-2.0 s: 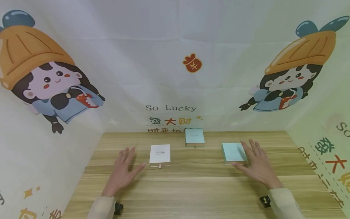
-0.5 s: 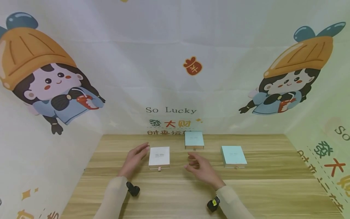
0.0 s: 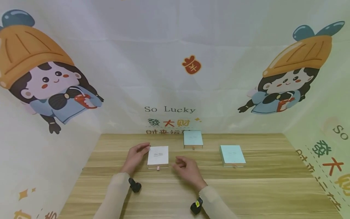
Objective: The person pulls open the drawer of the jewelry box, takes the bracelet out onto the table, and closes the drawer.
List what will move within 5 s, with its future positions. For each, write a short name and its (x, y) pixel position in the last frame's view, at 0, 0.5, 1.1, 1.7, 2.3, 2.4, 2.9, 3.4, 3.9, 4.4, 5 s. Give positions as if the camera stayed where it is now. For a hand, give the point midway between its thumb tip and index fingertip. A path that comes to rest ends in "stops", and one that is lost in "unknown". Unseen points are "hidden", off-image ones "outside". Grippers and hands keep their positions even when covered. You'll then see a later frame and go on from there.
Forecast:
white jewelry box: (158, 157) (158, 156) (158, 157) (156, 161) (155, 167) stops
left hand: (148, 142) (148, 144) (148, 145) (143, 154) (143, 167) (143, 168) (145, 169) (150, 159) (157, 161) stops
right hand: (171, 157) (164, 158) (163, 159) (164, 159) (164, 156) (164, 155) (163, 153) (166, 157) (164, 165) stops

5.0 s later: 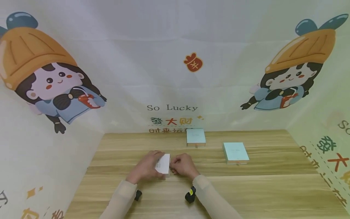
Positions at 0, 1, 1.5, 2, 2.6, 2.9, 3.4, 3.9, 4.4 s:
black-lined drawer of the white box: (170, 165) (170, 164) (172, 165) (173, 165) (176, 165) (177, 165) stops
right hand: (166, 162) (169, 162) (173, 162) (176, 162) (180, 162) (182, 162) (184, 162) stops

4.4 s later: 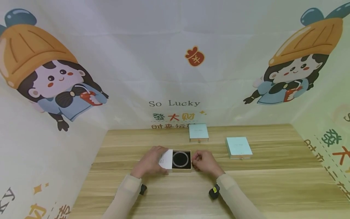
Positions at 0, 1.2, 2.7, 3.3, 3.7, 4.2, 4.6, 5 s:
bangle bracelet: (180, 159) (180, 160) (176, 159) (177, 158) (178, 163) (172, 181) (168, 195) (166, 196)
right hand: (188, 157) (175, 156) (170, 159) (170, 157) (169, 161) (164, 177) (160, 191) (158, 193)

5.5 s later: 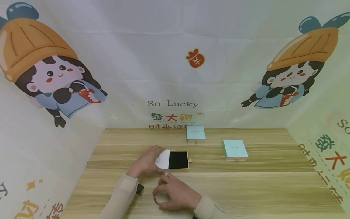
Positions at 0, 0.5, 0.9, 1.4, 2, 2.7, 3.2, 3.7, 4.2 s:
right hand: (154, 194) (157, 187) (163, 168) (179, 145) (186, 153) (184, 157) (183, 158) (181, 158) (179, 159)

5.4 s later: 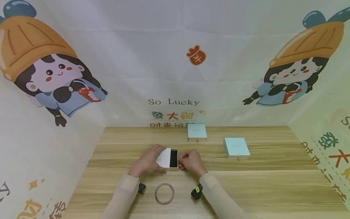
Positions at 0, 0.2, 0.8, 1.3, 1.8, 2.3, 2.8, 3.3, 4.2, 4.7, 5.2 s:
left hand: (163, 156) (163, 156) (163, 155) (163, 155) (156, 151) (152, 157) (152, 156) (152, 155) (149, 148) stops
right hand: (175, 157) (173, 157) (168, 157) (168, 156) (167, 149) (163, 151) (163, 152) (167, 152) (167, 160) stops

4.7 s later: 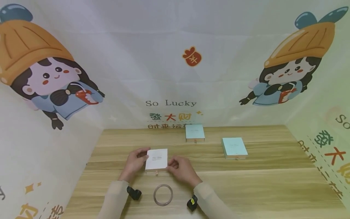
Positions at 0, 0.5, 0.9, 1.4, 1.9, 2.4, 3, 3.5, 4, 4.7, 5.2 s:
light blue jewelry box: (195, 133) (195, 133) (195, 133) (195, 133) (194, 133) (195, 133) (195, 133) (194, 134) (192, 136) (189, 142) (187, 146)
left hand: (147, 149) (147, 149) (154, 139) (174, 127) (180, 124) (182, 126) (183, 126) (182, 128) (180, 133) (177, 142) (177, 146)
right hand: (164, 163) (165, 161) (173, 149) (190, 134) (193, 133) (195, 135) (195, 134) (195, 135) (194, 135) (192, 136) (190, 137)

